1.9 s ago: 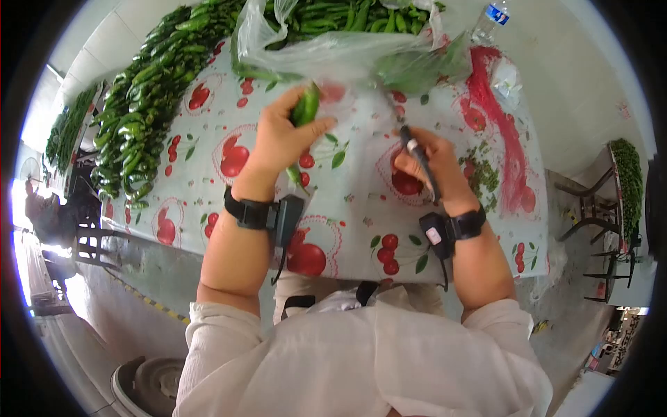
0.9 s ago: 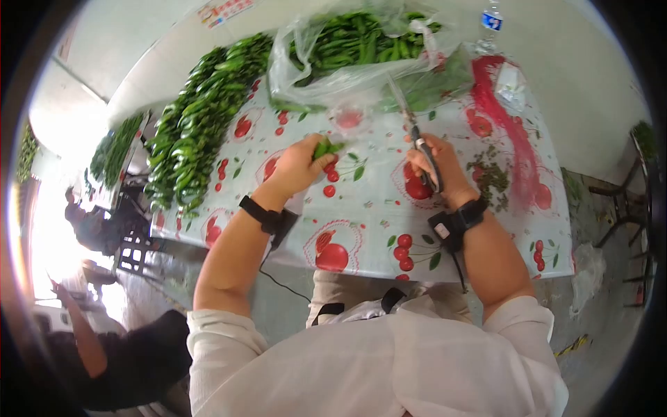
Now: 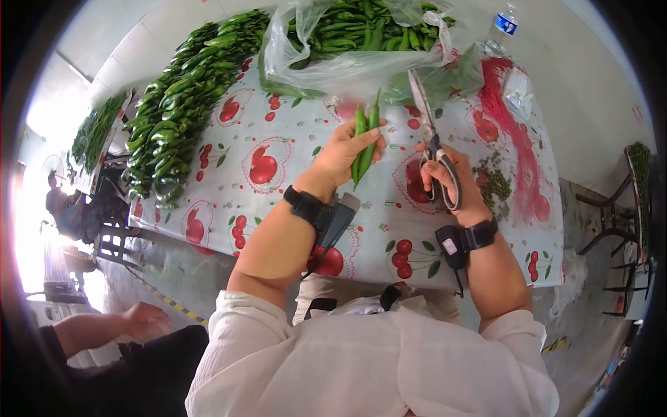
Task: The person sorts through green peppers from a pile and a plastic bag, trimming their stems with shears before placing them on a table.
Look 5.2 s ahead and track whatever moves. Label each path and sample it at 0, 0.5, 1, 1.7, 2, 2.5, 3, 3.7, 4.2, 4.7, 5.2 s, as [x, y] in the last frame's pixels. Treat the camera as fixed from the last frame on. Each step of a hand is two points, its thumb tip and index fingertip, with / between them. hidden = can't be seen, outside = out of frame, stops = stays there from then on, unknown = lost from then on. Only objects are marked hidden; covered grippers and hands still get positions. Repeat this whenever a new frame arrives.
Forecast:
metal shears with black handles: [429, 136] [429, 137] [430, 135] [434, 136] [449, 127] [507, 125] [497, 136] [421, 138] [417, 169] stops
pair of slender green peppers: [365, 142] [366, 141] [305, 128] [283, 118] [310, 133] [320, 176] [322, 176] [347, 149] [355, 151] stops
left hand: [377, 130]/[383, 123] [375, 130]/[383, 124] [300, 92]/[314, 86] [263, 73]/[278, 65] [269, 82]/[282, 75] [293, 128]/[306, 126] [314, 125]/[324, 125] [362, 140]/[374, 130] [363, 147]/[375, 136] [366, 152]/[379, 143] [363, 151]/[378, 144]
right hand: [426, 163]/[418, 150] [423, 167]/[417, 150] [426, 162]/[417, 144] [434, 159]/[419, 148] [455, 145]/[430, 147] [530, 115]/[496, 98] [533, 138]/[494, 121] [431, 162]/[407, 162] [415, 200]/[407, 180] [408, 199]/[411, 186] [412, 199]/[413, 185]

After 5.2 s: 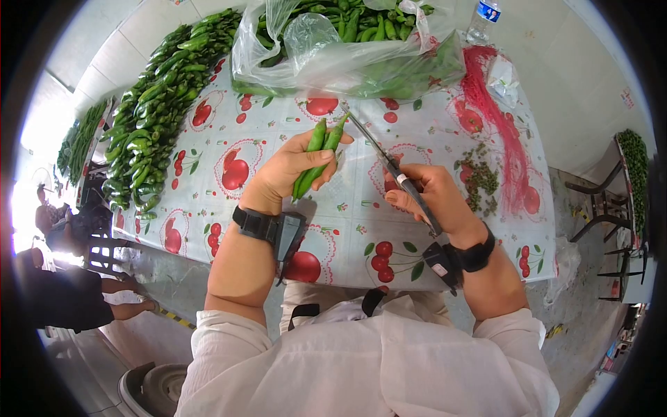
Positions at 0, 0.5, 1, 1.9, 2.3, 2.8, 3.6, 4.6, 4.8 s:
metal shears with black handles: [392, 167] [396, 151] [396, 152] [394, 152] [395, 153] [394, 153] [396, 157] [376, 152] [373, 153]
pair of slender green peppers: [316, 157] [301, 138] [205, 155] hidden hidden hidden [145, 212] stops
left hand: [332, 150]/[349, 142] [314, 127]/[316, 113] [212, 168]/[209, 155] [130, 210]/[131, 193] [141, 211]/[131, 200] [138, 218]/[134, 210] [251, 325]/[249, 321] [293, 359]/[296, 357] [284, 354]/[286, 353]
right hand: [388, 199]/[389, 183] [398, 182]/[389, 169] [396, 182]/[390, 174] [394, 182]/[387, 168] [395, 181]/[386, 169] [394, 183]/[386, 170] [397, 181]/[387, 169] [374, 166]/[379, 166] [371, 175]/[375, 171]

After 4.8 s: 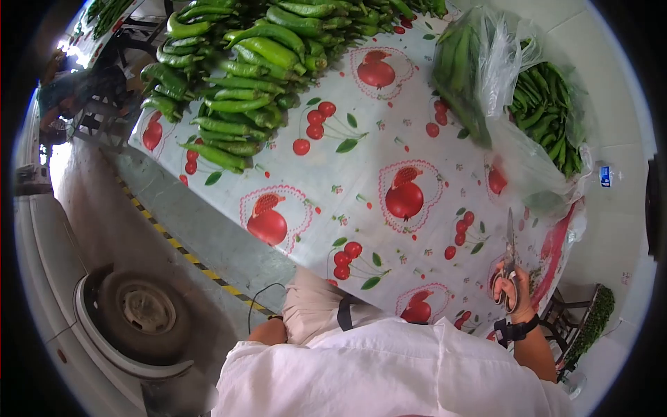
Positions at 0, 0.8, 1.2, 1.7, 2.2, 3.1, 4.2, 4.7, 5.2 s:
metal shears with black handles: [510, 261] [518, 271] [523, 285] [531, 291] [529, 288] [531, 271] [512, 291] [520, 305] [584, 296]
left hand: [294, 329]/[292, 326] [277, 301]/[275, 296] [246, 254]/[247, 249] [342, 298]/[350, 284] [351, 294]/[351, 287] [355, 292]/[362, 280] [354, 297]/[364, 282] [366, 305]/[376, 293] [540, 202]/[539, 194]
right hand: [502, 279]/[498, 268] [507, 293]/[504, 276] [516, 298]/[507, 287] [522, 298]/[510, 295] [523, 295]/[514, 288] [526, 282]/[516, 265] [509, 302]/[498, 287] [512, 318]/[502, 304] [572, 313]/[568, 292]

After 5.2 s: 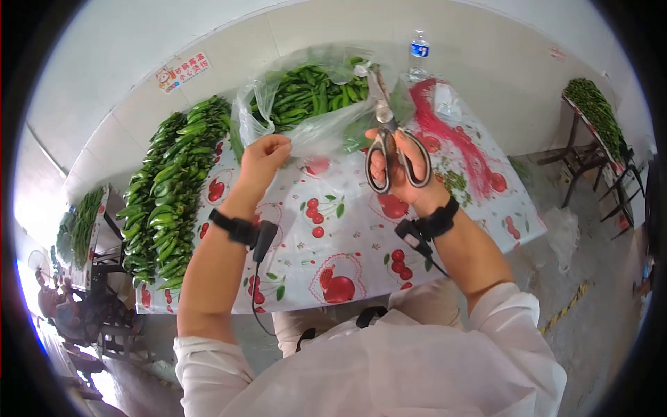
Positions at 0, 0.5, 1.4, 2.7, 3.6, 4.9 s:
metal shears with black handles: [384, 114] [391, 118] [379, 138] [365, 154] stops
left hand: [287, 147]/[289, 145] [316, 123]/[318, 116] [321, 130]/[314, 130] [323, 122]/[316, 119] [327, 120]/[321, 111] [287, 87]/[271, 69]
right hand: [400, 132]/[371, 136] [411, 141]/[373, 140] [394, 157]/[363, 157] [380, 173]/[351, 176] [377, 175]/[350, 178] [378, 170]/[354, 173]

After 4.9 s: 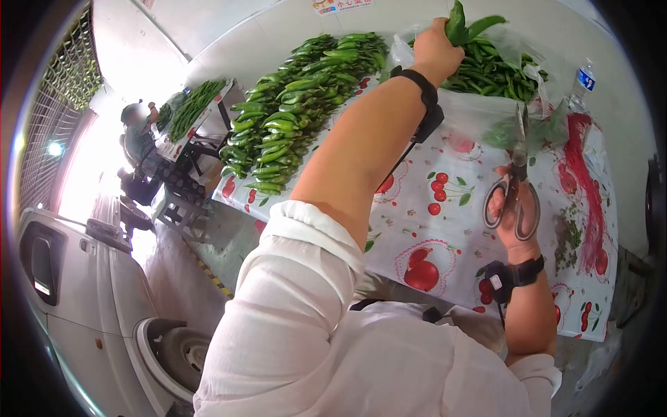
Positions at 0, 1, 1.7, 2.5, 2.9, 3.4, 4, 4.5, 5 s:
thick dark green pepper: [456, 24] [384, 151] [398, 146] [429, 145] [374, 151] [352, 188] [400, 129] hidden hidden
bunch of long thin green peppers: [480, 27] [396, 157] [396, 164] [405, 168] [405, 168] [405, 168] [405, 168] [419, 164] [416, 169]
left hand: [460, 51]/[446, 25] [375, 175]/[375, 150] [390, 171]/[387, 155] [405, 156]/[406, 137] [367, 146]/[358, 135] [335, 186]/[343, 175] [382, 139]/[379, 128] [419, 180]/[426, 139] [395, 176]/[424, 154]

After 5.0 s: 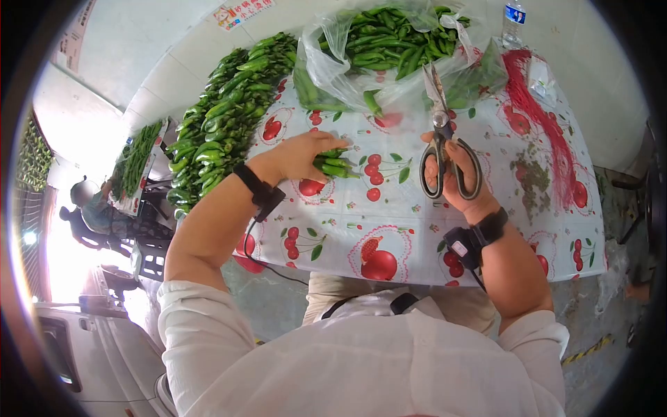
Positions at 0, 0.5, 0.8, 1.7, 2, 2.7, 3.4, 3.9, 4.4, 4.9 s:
metal shears with black handles: [441, 119] [441, 118] [443, 119] [400, 153] [400, 153] [400, 169] [401, 156] [400, 156] [400, 156] [397, 177]
thick dark green pepper: hidden hidden [330, 150] [330, 150] [330, 150] [330, 150] [338, 145] [351, 137] [367, 140] [348, 169]
bunch of long thin green peppers: [330, 165] [345, 174] stops
curved light green pepper: [372, 102] [362, 91] [354, 82] [347, 145] [351, 144] [335, 184] stops
left hand: [323, 174]/[347, 142] [374, 113]/[382, 104] [359, 94]/[356, 79] [349, 125]/[360, 126] [359, 127]/[366, 127] [354, 142]/[363, 152] [331, 151]/[334, 131] [345, 139]/[341, 121] [357, 141]/[355, 121] [346, 173]/[344, 156]
right hand: [452, 141]/[423, 139] [452, 141]/[425, 139] [455, 142]/[425, 139] [408, 192]/[399, 168] [407, 192]/[399, 170] [400, 195]/[411, 197] [406, 186]/[410, 184] [402, 189]/[418, 182] [405, 187]/[413, 181] [403, 204]/[415, 196]

